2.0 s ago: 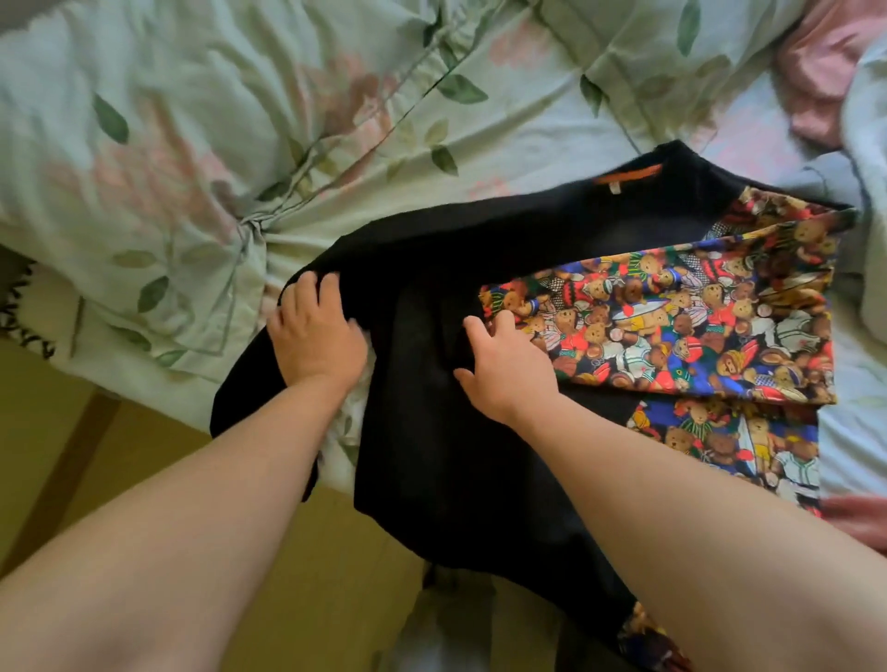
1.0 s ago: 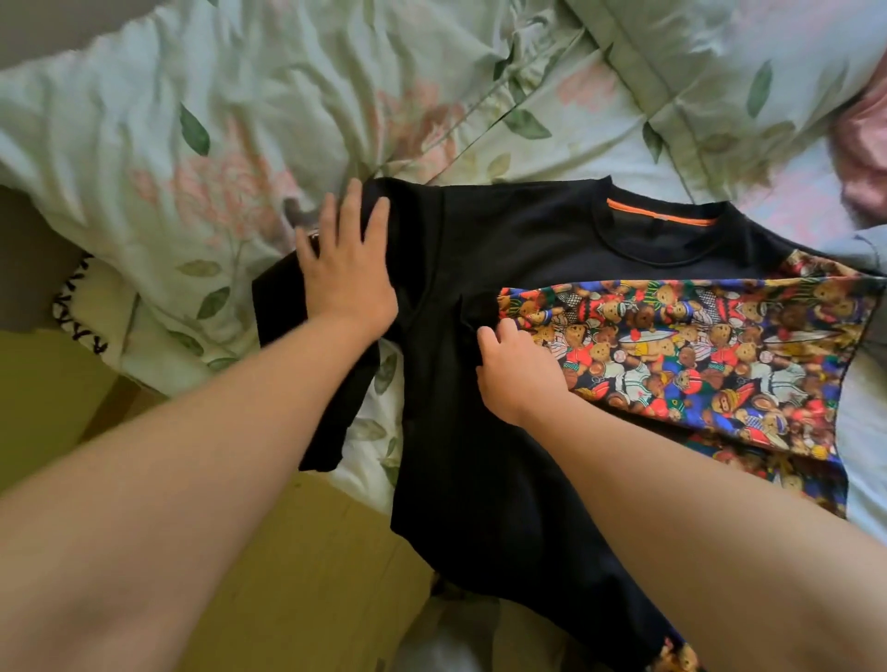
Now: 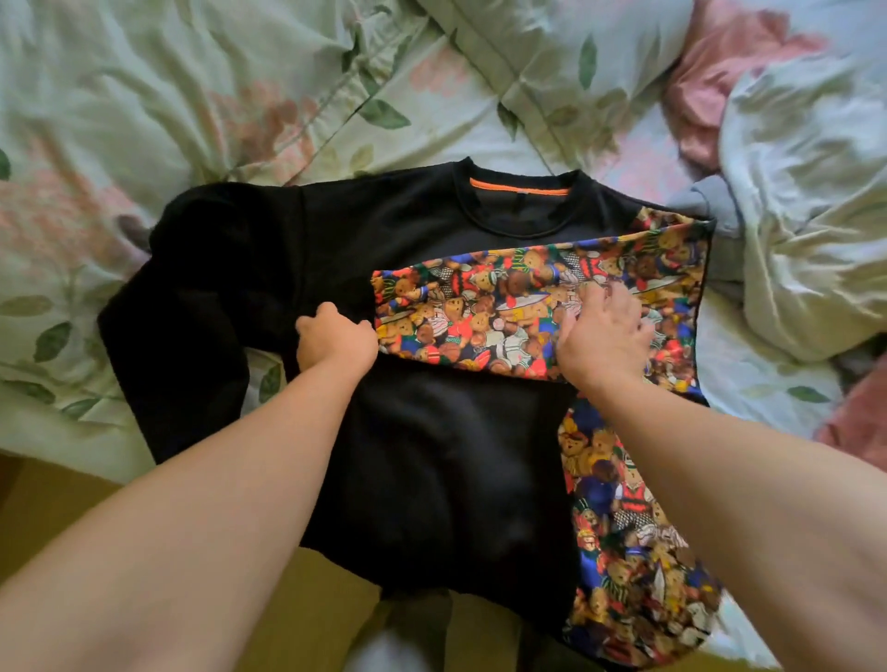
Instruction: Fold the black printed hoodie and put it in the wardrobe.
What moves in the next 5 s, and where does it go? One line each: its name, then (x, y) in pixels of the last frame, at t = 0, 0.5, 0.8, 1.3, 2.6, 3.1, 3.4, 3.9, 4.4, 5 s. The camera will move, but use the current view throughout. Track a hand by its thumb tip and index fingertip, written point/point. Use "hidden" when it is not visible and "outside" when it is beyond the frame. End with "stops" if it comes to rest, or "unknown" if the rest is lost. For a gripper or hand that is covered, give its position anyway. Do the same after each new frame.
black sweatshirt with teddy bear print: (506, 388) (506, 397) (510, 403) (516, 411) (520, 386) (516, 385) (517, 384) (512, 385) (504, 382) (512, 377)
left hand: (359, 320)/(325, 311) (353, 331)/(318, 324) (316, 364)/(293, 342) (198, 381)/(197, 380) (384, 355)/(354, 343) (375, 391)/(364, 381) (421, 335)/(413, 312) (390, 270)/(358, 246) (360, 206)/(346, 218) (339, 181)/(347, 194)
right hand: (571, 312)/(594, 290) (617, 357)/(648, 327) (578, 373)/(596, 339) (317, 469)/(332, 394) (648, 293)/(631, 299) (667, 307)/(664, 305) (669, 312)/(677, 316) (667, 321)/(701, 304) (685, 246)/(694, 276) (712, 229)/(715, 257)

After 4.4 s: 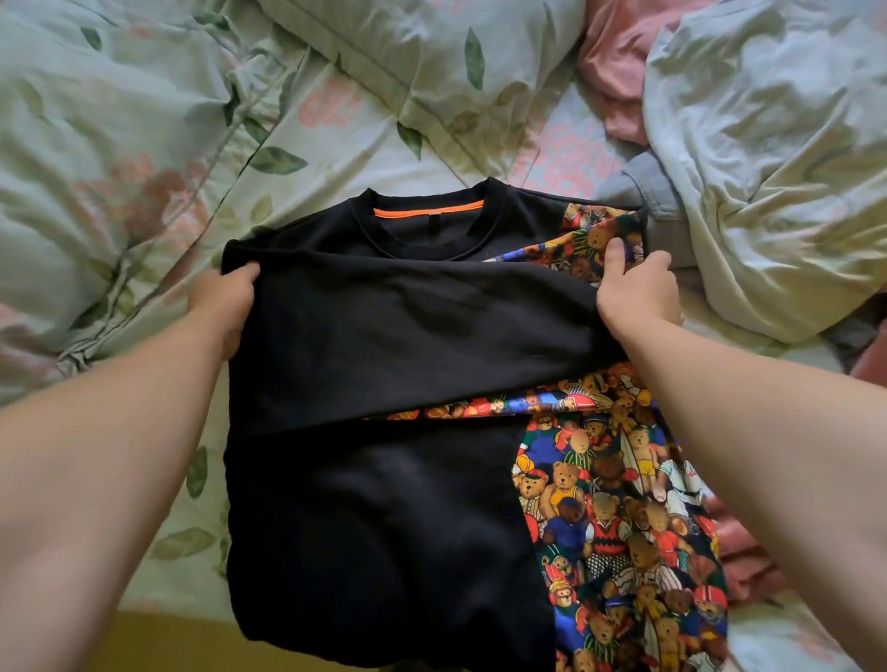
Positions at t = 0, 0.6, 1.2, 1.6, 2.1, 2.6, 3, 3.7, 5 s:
black sweatshirt with teddy bear print: (450, 423) (452, 420) (450, 414) (443, 283) (445, 292) (456, 414) (442, 420) (445, 421) (455, 398)
left hand: (261, 263)/(260, 274) (232, 242)/(248, 253) (207, 211)/(203, 236) outside (72, 26)/(112, 115) (205, 383)/(191, 380) (236, 460)/(245, 460) (250, 502)/(236, 497) (234, 307)/(231, 306)
right hand: (622, 239)/(645, 268) (643, 218)/(659, 245) (641, 200)/(654, 232) outside outside/(752, 11) (717, 350)/(726, 354) (684, 491)/(665, 451) (650, 438)/(664, 417) (655, 228)/(647, 242)

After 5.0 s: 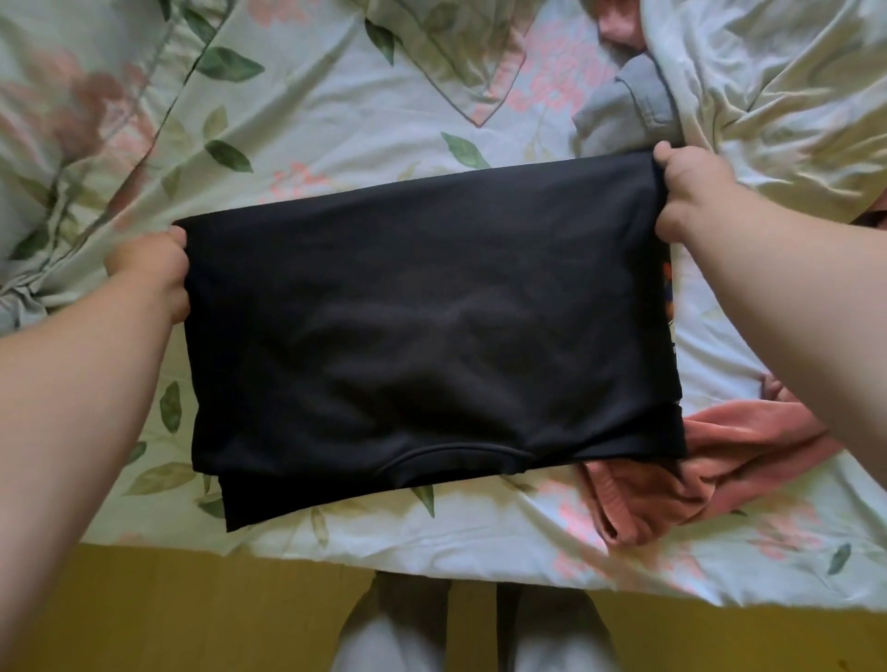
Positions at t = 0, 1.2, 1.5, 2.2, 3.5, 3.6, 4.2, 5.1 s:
black sweatshirt with teddy bear print: (437, 330) (440, 328) (436, 323) (447, 331) (426, 389) (427, 388) (422, 386) (420, 385)
left hand: (193, 236)/(190, 235) (270, 254)/(215, 226) (429, 379)/(395, 332) (494, 377)/(460, 323) (322, 318)/(312, 322) (324, 318)/(304, 326) (363, 301)/(336, 256) (265, 270)/(277, 286)
right hand: (649, 143)/(639, 161) (565, 221)/(594, 182) (471, 374)/(481, 323) (637, 317)/(642, 335) (324, 501)/(339, 412) (350, 487)/(355, 420) (448, 289)/(476, 241) (474, 268)/(501, 224)

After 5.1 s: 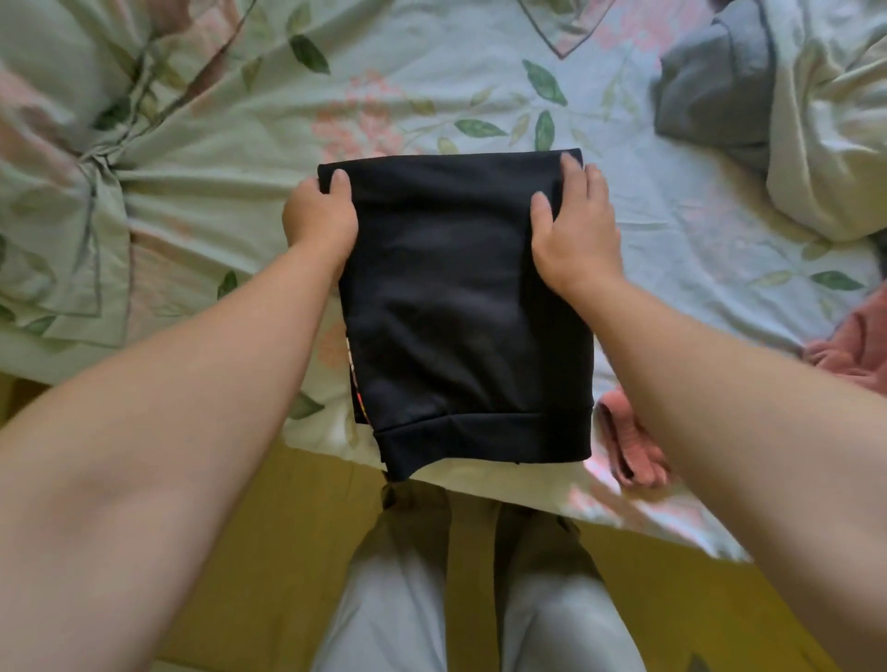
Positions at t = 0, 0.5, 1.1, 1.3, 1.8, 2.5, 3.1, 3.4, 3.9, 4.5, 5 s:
black sweatshirt with teddy bear print: (464, 308) (467, 302) (468, 296) (465, 297) (468, 299) (465, 328) (460, 284) (457, 296) (460, 288) (474, 291) (482, 320)
left hand: (333, 171)/(339, 192) (356, 157)/(346, 172) (424, 384)/(412, 320) (377, 397)/(391, 343) (356, 327)/(406, 303) (387, 344)/(367, 369) (390, 283)/(373, 239) (400, 260)/(382, 266) (380, 248)/(342, 252) (494, 274)/(459, 207) (475, 345)/(462, 268)
right hand: (539, 194)/(571, 155) (568, 147)/(567, 156) (512, 394)/(530, 339) (566, 396)/(544, 354) (598, 325)/(552, 299) (573, 391)/(559, 374) (559, 279)/(573, 247) (538, 246)/(552, 261) (553, 230)/(582, 240) (566, 235)/(566, 231) (518, 321)/(545, 263)

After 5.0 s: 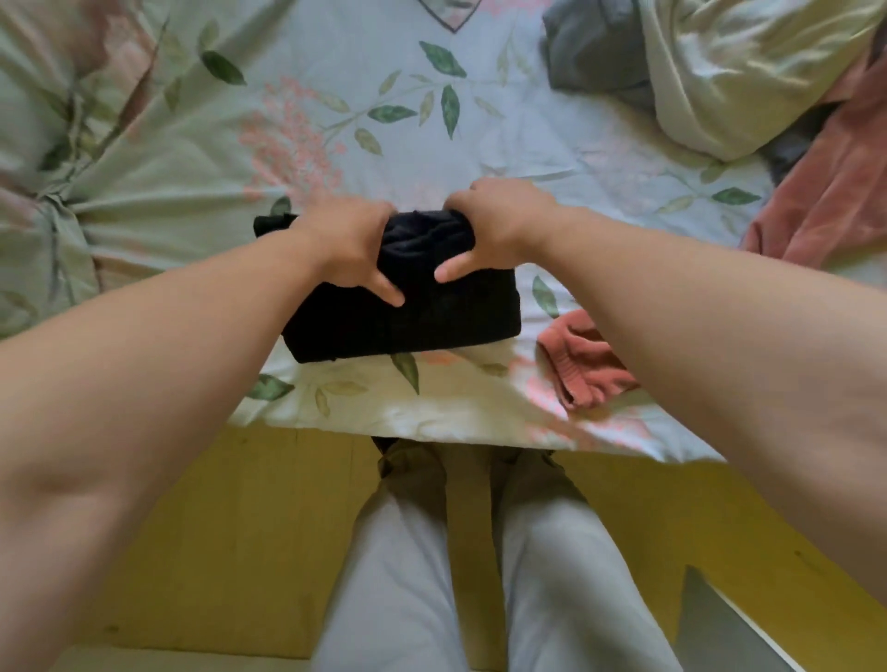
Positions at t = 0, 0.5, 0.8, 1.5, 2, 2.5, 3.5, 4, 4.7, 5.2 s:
black sweatshirt with teddy bear print: (409, 284) (593, 496) outside hidden hidden hidden hidden hidden hidden hidden
left hand: (404, 306)/(387, 242) (517, 457)/(533, 416) (737, 615)/(841, 542) unknown
right hand: (433, 278)/(458, 226) (660, 496)/(669, 431) outside unknown

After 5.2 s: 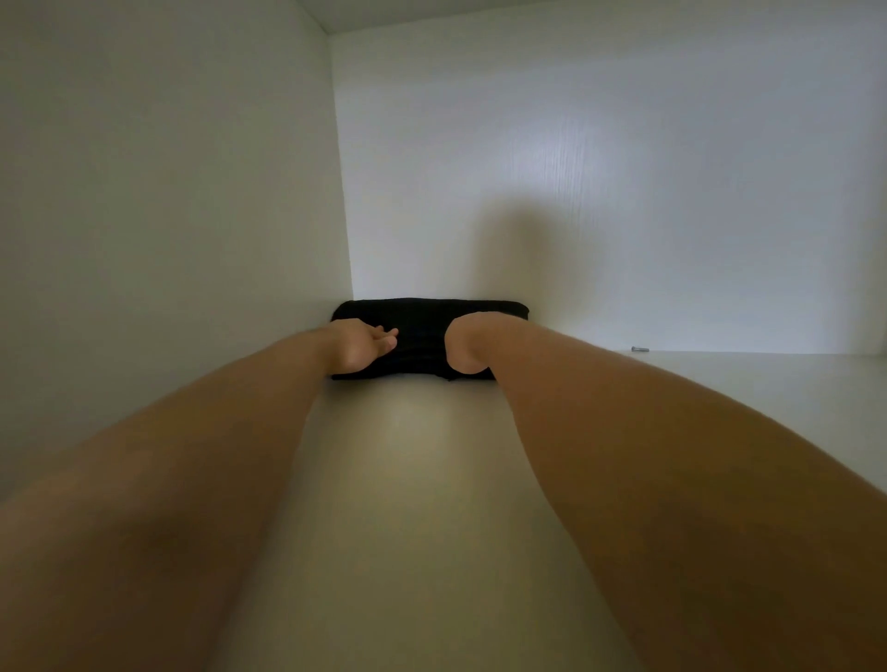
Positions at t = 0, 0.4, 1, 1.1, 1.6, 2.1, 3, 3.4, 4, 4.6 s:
black sweatshirt with teddy bear print: (427, 337) (426, 335) (419, 345) (418, 344) (429, 341) (412, 373) (353, 366) (246, 396) hidden hidden
left hand: (392, 338)/(391, 331) (383, 349)/(379, 327) (365, 401)/(368, 377) (359, 396)/(367, 373) (373, 357)/(356, 340) (397, 302)/(381, 342) (330, 336)/(332, 329) (4, 522)/(90, 471) unknown
right hand: (465, 360)/(466, 353) (463, 363)/(464, 365) (491, 372)/(496, 390) (486, 377)/(484, 386) (478, 366)/(482, 348) (457, 344)/(474, 342) (414, 353)/(415, 357) (274, 474)/(286, 503) unknown

